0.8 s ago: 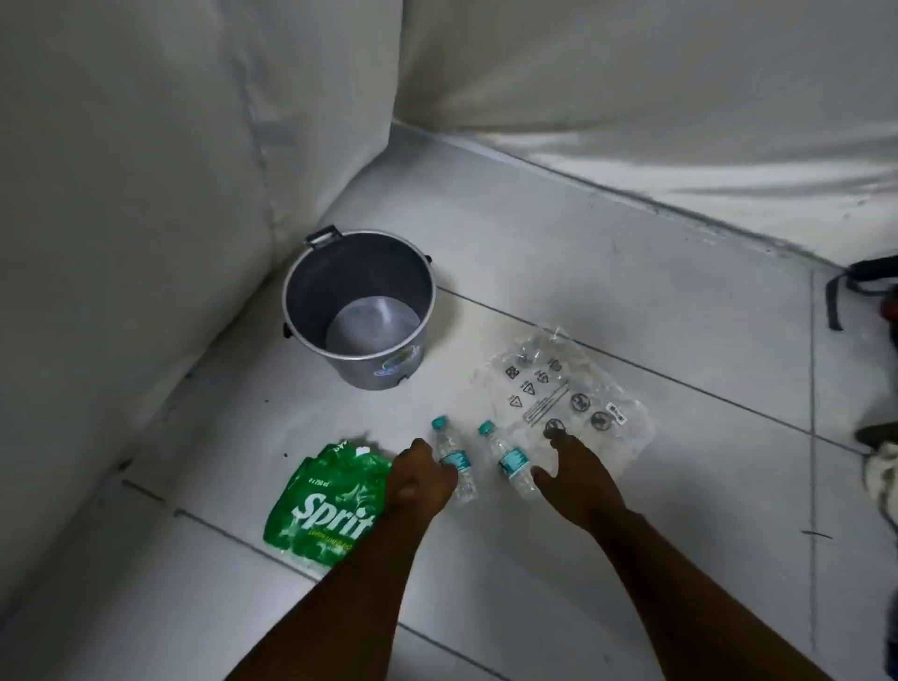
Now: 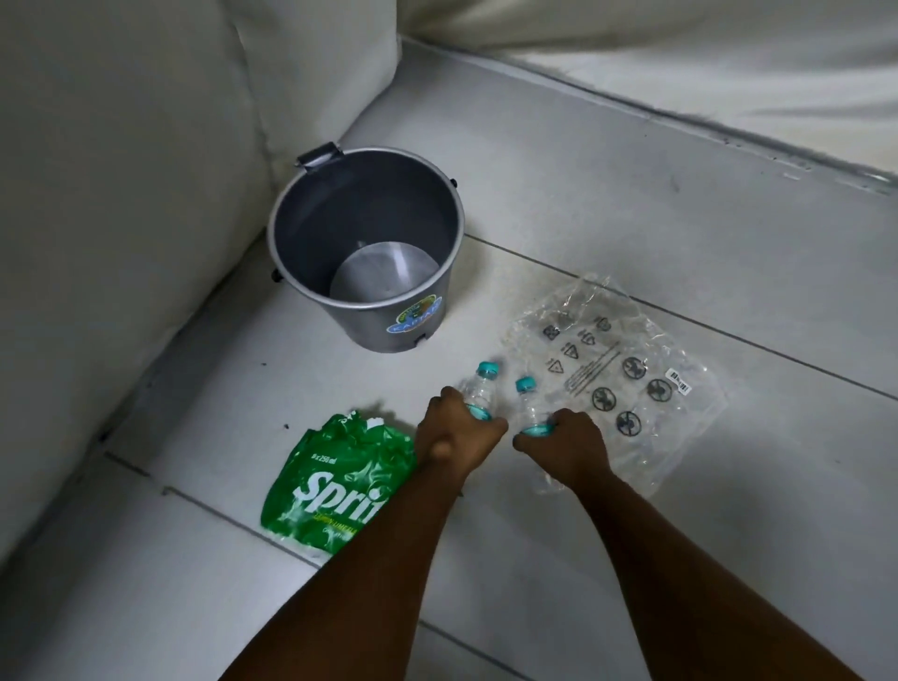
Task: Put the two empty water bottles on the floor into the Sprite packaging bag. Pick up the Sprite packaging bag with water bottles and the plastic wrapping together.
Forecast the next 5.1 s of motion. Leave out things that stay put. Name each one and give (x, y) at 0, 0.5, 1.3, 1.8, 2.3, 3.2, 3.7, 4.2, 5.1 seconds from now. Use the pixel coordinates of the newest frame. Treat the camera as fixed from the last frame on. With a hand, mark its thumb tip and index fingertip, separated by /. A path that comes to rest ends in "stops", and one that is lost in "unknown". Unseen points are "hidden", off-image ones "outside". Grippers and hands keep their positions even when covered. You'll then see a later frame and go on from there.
small clear water bottle with teal cap: (477, 403) (309, 454) (337, 476) (336, 486) (340, 497) (637, 417) (625, 350) (618, 339) (617, 345)
small clear water bottle with teal cap: (536, 425) (394, 504) (401, 504) (378, 500) (380, 500) (694, 429) (661, 371) (646, 367) (650, 362)
green Sprite packaging bag: (341, 489) (341, 489) (357, 505) (350, 510) (352, 510) (714, 413) (671, 354) (658, 349) (659, 344)
left hand: (506, 420)/(465, 404) (341, 463)/(308, 436) (357, 494)/(316, 451) (348, 501)/(306, 443) (356, 514)/(324, 477) (675, 448)/(602, 388) (644, 367)/(608, 322) (639, 355)/(596, 305) (626, 355)/(591, 323)
right hand: (512, 440)/(544, 429) (361, 506)/(391, 509) (373, 504)/(418, 493) (369, 505)/(461, 492) (355, 514)/(419, 483) (677, 429)/(736, 423) (647, 368)/(697, 388) (643, 356)/(689, 392) (668, 346)/(677, 374)

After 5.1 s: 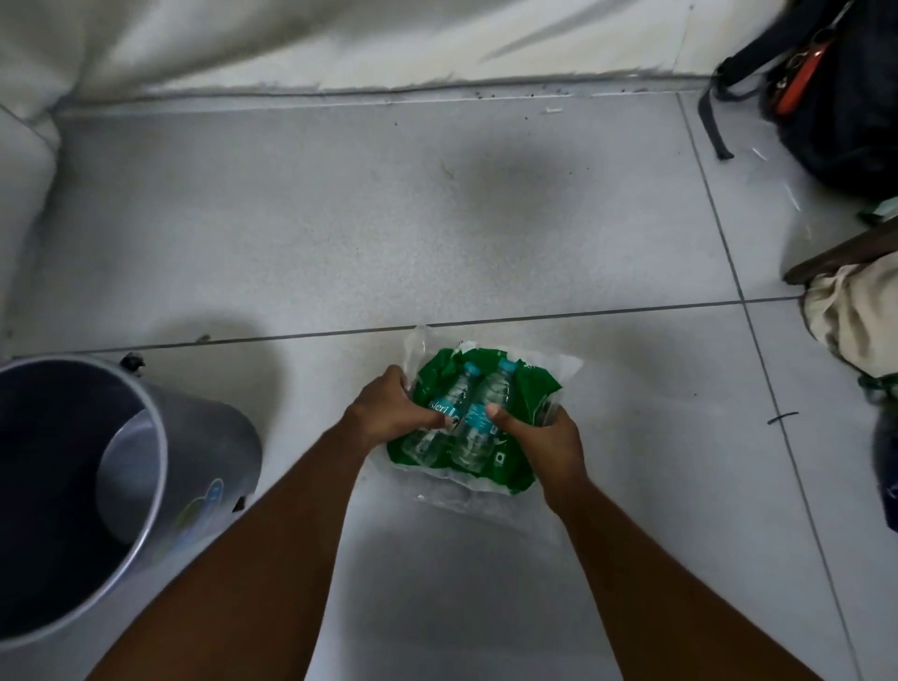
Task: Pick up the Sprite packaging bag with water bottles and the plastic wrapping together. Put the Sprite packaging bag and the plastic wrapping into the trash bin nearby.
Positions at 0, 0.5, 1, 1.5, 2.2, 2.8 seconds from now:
small clear water bottle with teal cap: (446, 409) (438, 417) (307, 414) outside outside (39, 488)
small clear water bottle with teal cap: (483, 416) (473, 415) (363, 391) outside (6, 473) (77, 460)
green Sprite packaging bag: (470, 418) (459, 419) (347, 404) outside outside (62, 473)
clear printed plastic wrapping: (474, 433) (464, 430) (367, 411) outside (56, 488) (104, 469)
left hand: (455, 423)/(414, 390) (460, 430)/(408, 384) (343, 425)/(269, 387) outside outside (59, 490)/(5, 495)
right hand: (483, 409)/(518, 403) (454, 432)/(506, 392) (330, 430)/(401, 346) outside outside/(28, 431) (55, 489)/(98, 412)

